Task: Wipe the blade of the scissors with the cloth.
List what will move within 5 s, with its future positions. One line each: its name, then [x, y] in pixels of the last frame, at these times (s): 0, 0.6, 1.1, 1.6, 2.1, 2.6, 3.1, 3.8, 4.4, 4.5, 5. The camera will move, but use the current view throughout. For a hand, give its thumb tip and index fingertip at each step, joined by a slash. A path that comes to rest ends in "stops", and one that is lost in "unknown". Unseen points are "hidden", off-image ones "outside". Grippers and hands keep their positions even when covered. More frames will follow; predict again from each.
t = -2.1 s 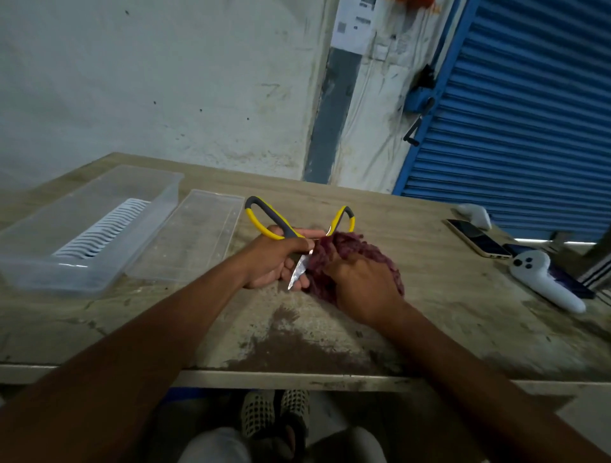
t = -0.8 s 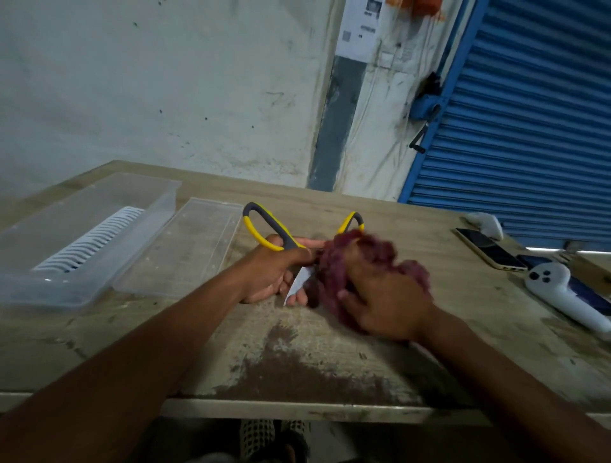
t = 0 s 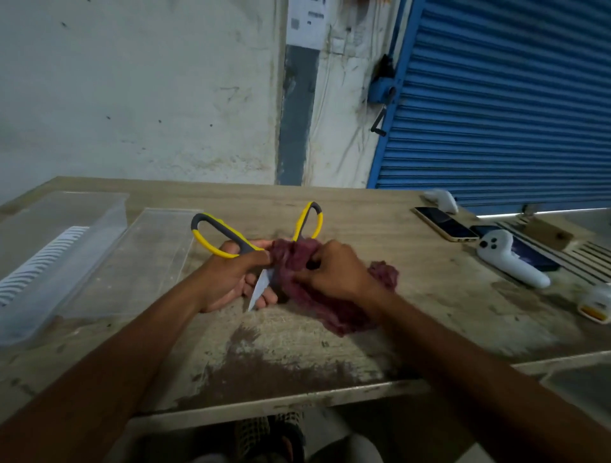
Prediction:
yellow and grey scissors: [267, 253] [273, 251] [273, 252] [273, 252] [272, 254] [262, 250] [282, 251] [256, 248] [253, 258] stops
maroon cloth: [325, 286] [352, 289] [357, 289] [361, 293] [364, 296] [338, 296] [321, 333] [372, 331] [301, 293] [304, 299] [310, 307]
left hand: [272, 257]/[285, 249] [277, 259]/[294, 241] [275, 258]/[294, 246] [274, 257]/[293, 245] [272, 245]/[292, 241] [256, 236]/[288, 249] [282, 296]/[297, 242] [258, 254]/[270, 235] [262, 259]/[258, 255] stops
right hand: [289, 264]/[317, 278] [331, 277]/[326, 277] [318, 277]/[323, 272] [315, 280]/[323, 270] [325, 283]/[331, 266] [277, 283]/[267, 261] [306, 305]/[280, 284] [330, 299]/[338, 287] [290, 303]/[304, 313] [295, 316]/[311, 323] [299, 320]/[312, 322]

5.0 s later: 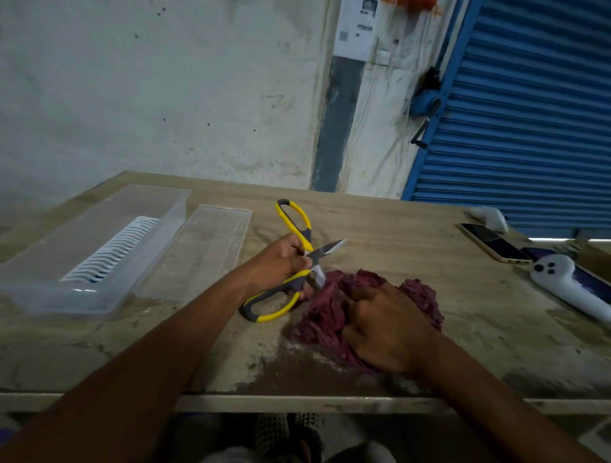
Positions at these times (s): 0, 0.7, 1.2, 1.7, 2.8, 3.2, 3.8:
maroon cloth: [358, 313] [375, 326] [344, 298] [349, 308] [354, 317] [390, 335] [384, 322]
right hand: [348, 324]/[358, 328] [363, 318]/[361, 319] [322, 276]/[327, 285] [338, 287]/[342, 295] [335, 290]/[349, 299] [358, 290]/[361, 305] [336, 326]/[328, 305]

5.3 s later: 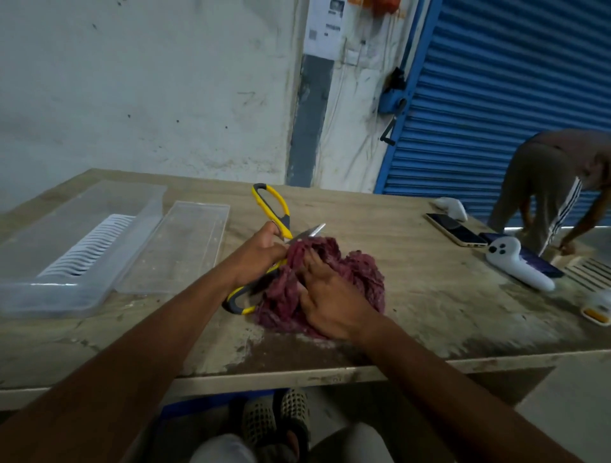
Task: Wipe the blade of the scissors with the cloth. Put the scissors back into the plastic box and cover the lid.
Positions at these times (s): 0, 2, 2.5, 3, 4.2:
yellow and grey scissors: [279, 244] [254, 244] [264, 248] [249, 230] [94, 199]
maroon cloth: [320, 284] hidden [340, 288] [377, 275] [377, 275]
left hand: [295, 250]/[290, 241] [269, 215]/[274, 235] [260, 211]/[277, 229] [256, 205]/[270, 195] [109, 202]/[94, 203]

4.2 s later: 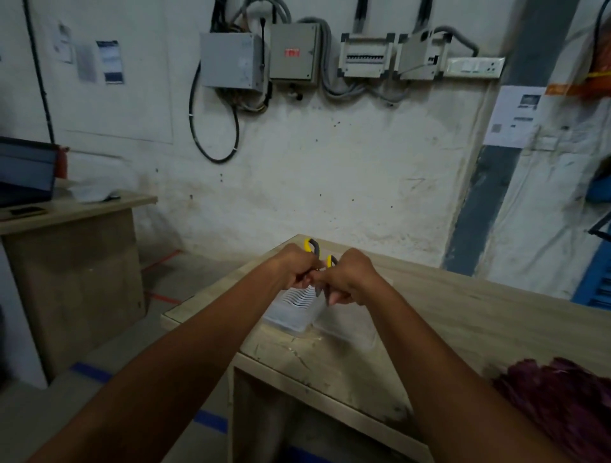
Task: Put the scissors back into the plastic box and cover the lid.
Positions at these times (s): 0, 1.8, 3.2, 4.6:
yellow and grey scissors: [320, 263] [310, 282] [310, 282] hidden
clear plastic lid: [346, 320] [360, 252] [302, 281] [302, 289]
left hand: [323, 266]/[317, 265] [285, 255]/[289, 254] [297, 257]/[293, 259] [294, 262]/[291, 261]
right hand: [310, 284]/[324, 291] [368, 236]/[376, 248] [329, 270]/[336, 270] [308, 254]/[327, 254]

